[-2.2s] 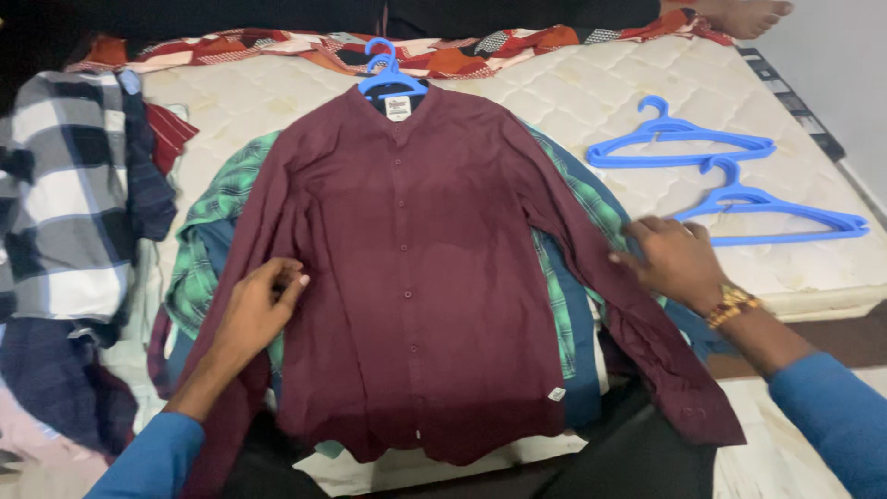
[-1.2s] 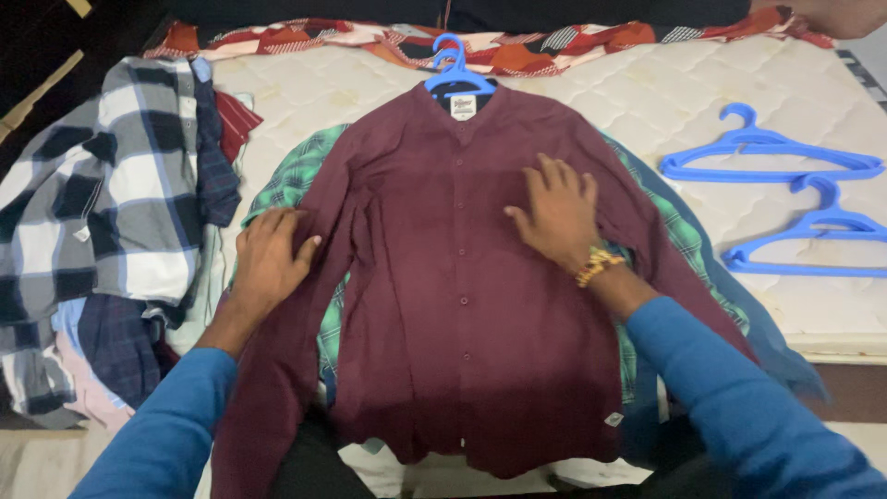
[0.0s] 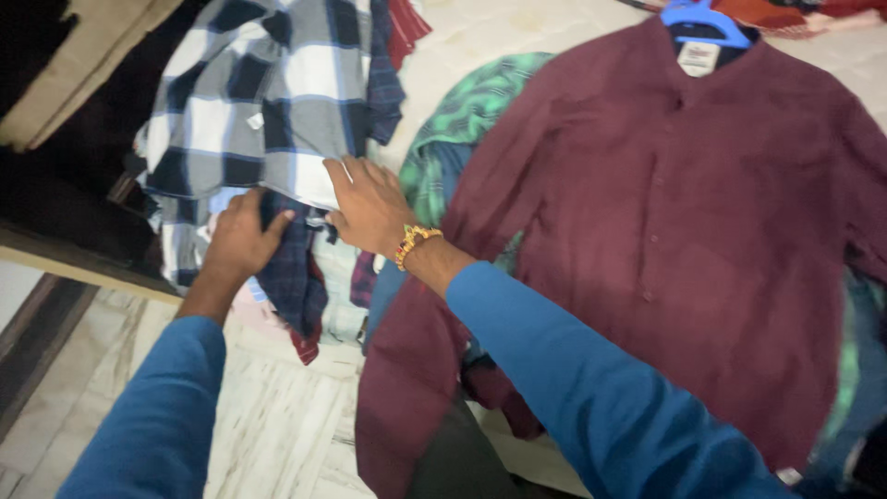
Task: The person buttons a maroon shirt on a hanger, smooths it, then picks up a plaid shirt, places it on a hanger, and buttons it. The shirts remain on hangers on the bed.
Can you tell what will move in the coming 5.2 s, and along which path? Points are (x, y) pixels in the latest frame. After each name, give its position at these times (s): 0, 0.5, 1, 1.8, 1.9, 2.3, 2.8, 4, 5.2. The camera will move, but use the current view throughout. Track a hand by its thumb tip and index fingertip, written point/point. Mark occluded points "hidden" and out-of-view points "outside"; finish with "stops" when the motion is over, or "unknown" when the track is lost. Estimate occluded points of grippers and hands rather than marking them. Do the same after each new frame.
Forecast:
black, white and grey plaid shirt: (263, 104) (263, 104) (271, 105) (261, 103) (264, 117) (263, 138) (261, 180) (355, 265) (424, 291)
left hand: (290, 214)/(259, 185) (261, 221)/(235, 199) (241, 183)/(227, 177) (309, 147)/(295, 148) (310, 153)/(291, 156) (351, 266)/(330, 269) (316, 246)/(308, 241) (539, 359)/(501, 346) (346, 118)/(367, 126)
right hand: (333, 219)/(329, 162) (345, 239)/(304, 219) (327, 178)/(329, 138) (283, 263)/(296, 259) (289, 285)/(301, 278) (342, 147)/(347, 156) (323, 222)/(324, 191) (419, 185)/(403, 172) (456, 254)/(404, 268)

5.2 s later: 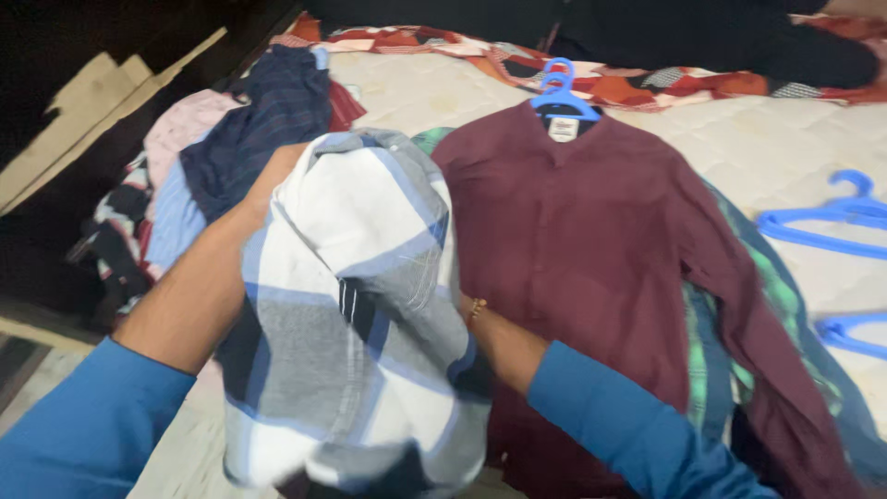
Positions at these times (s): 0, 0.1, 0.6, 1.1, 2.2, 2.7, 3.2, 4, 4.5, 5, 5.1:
black, white and grey plaid shirt: (358, 312) (377, 317) (553, 335) (640, 339) (620, 357) (612, 366) (573, 369) (539, 348) (524, 359) (528, 336) (533, 316)
maroon shirt: (568, 277) (568, 277) (568, 277) (568, 277) (487, 257) (489, 260) (643, 199) stops
left hand: (280, 166)/(300, 173) (312, 151)/(332, 158) (495, 157)/(504, 178) (436, 266)/(435, 273) (333, 306)/(330, 296) (270, 300)/(266, 301) (421, 238)/(428, 239) (496, 226)/(521, 203) (458, 253)/(455, 220) (468, 226)/(458, 234) (438, 195)/(432, 210)
right hand: (374, 265)/(333, 283) (404, 263)/(364, 282) (601, 234)/(556, 252) (630, 241)/(638, 256) (723, 208)/(651, 223) (669, 224)/(628, 240) (583, 260)/(562, 267) (560, 259)/(564, 231) (548, 226)/(546, 222) (563, 243)/(575, 218) (624, 225)/(622, 205)

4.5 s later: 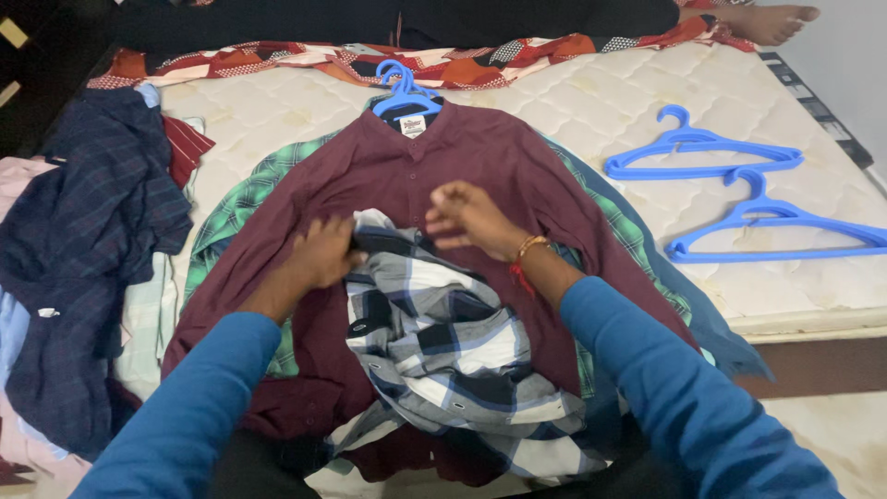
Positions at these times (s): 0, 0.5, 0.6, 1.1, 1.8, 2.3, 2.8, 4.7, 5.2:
black, white and grey plaid shirt: (450, 340) (444, 318) (443, 298) (418, 283) (440, 309) (456, 291) (466, 271) (427, 309) (412, 240)
left hand: (362, 251)/(353, 219) (359, 223)/(354, 233) (319, 198)/(318, 214) (270, 147)/(271, 155) (392, 238)/(371, 155) (343, 206)/(352, 207) (359, 226)/(348, 255) (248, 186)/(234, 188) (273, 88)/(262, 93)
right hand: (439, 206)/(438, 203) (455, 220)/(464, 193) (506, 191)/(502, 172) (559, 200)/(549, 219) (488, 190)/(493, 192) (520, 157)/(519, 178) (593, 85)/(568, 97) (607, 168)/(601, 181) (532, 66)/(547, 76)

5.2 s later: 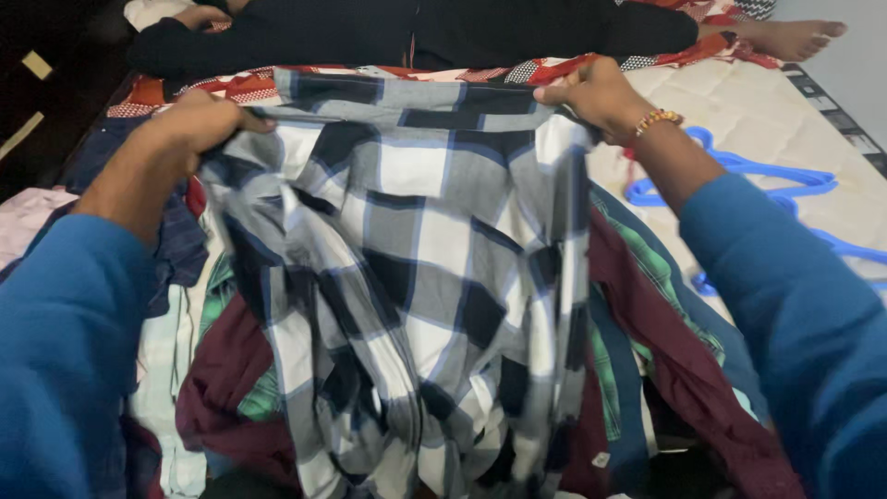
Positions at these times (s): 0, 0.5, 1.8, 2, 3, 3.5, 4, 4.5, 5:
black, white and grey plaid shirt: (416, 277) (423, 295) (407, 320) (458, 372) (433, 305) (426, 315) (435, 327) (453, 321) (459, 327)
left hand: (269, 124)/(258, 128) (277, 169)/(254, 144) (323, 246)/(330, 233) (317, 325)/(333, 353) (335, 155)/(299, 112) (329, 271)/(297, 228) (321, 301)/(301, 289) (355, 291)/(345, 281) (380, 321)/(372, 328)
right hand: (541, 91)/(557, 102) (521, 148)/(515, 158) (513, 215)/(482, 236) (574, 252)/(557, 259) (492, 152)/(495, 154) (477, 263)/(481, 206) (462, 314)/(457, 263) (440, 282)/(441, 293) (405, 319)/(421, 332)

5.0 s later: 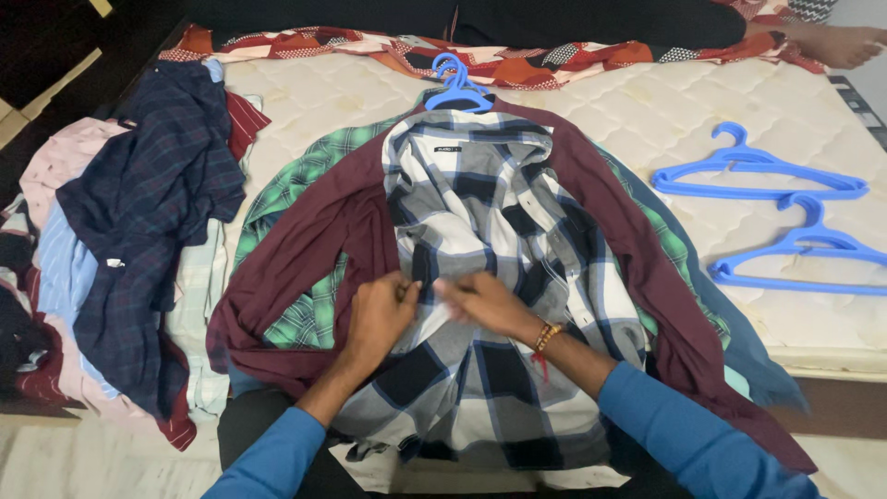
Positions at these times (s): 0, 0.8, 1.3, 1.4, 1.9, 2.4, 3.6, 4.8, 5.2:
black, white and grey plaid shirt: (492, 298) (503, 293) (494, 295) (485, 294) (488, 297) (498, 301) (494, 303) (480, 280) (487, 282)
left hand: (420, 284)/(411, 291) (434, 283)/(402, 257) (374, 262)/(371, 271) (342, 256)/(354, 262) (321, 341)/(331, 326) (228, 345)/(242, 340) (327, 286)/(303, 263) (396, 136)/(374, 100) (443, 237)/(417, 207)
right hand: (442, 286)/(453, 302) (588, 213)/(576, 216) (506, 274)/(516, 230) (474, 318)/(477, 261) (477, 288)/(483, 255) (490, 245)/(499, 246) (470, 286)/(469, 272) (514, 286)/(533, 270) (458, 352)/(460, 334)

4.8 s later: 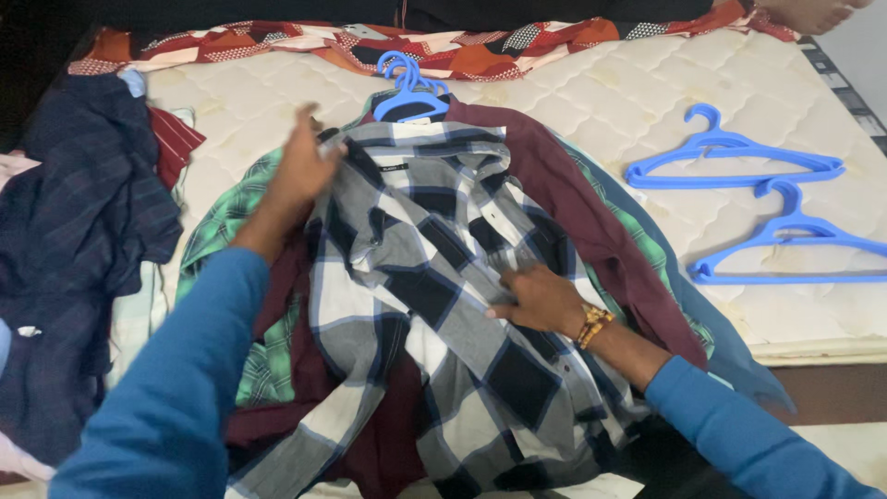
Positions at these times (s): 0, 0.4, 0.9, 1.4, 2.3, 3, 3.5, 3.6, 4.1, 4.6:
black, white and grey plaid shirt: (450, 305) (457, 318) (436, 318) (435, 320) (397, 319) (405, 318) (395, 320) (395, 320) (389, 317) (389, 325)
left hand: (344, 147)/(313, 105) (405, 264)/(373, 229) (302, 278)/(269, 222) (400, 334)/(371, 323) (373, 231)/(387, 219) (320, 233)/(336, 218) (299, 227)/(313, 208) (299, 227)/(314, 206) (303, 221)/(314, 192) (291, 224)/(301, 193)
right hand: (488, 311)/(508, 287) (426, 417)/(428, 387) (550, 283)/(564, 282) (570, 301)/(586, 299) (489, 335)/(513, 301) (516, 260)/(516, 265) (519, 267)/(525, 283) (530, 268)/(521, 288) (559, 357)/(553, 349) (660, 375)/(650, 367)

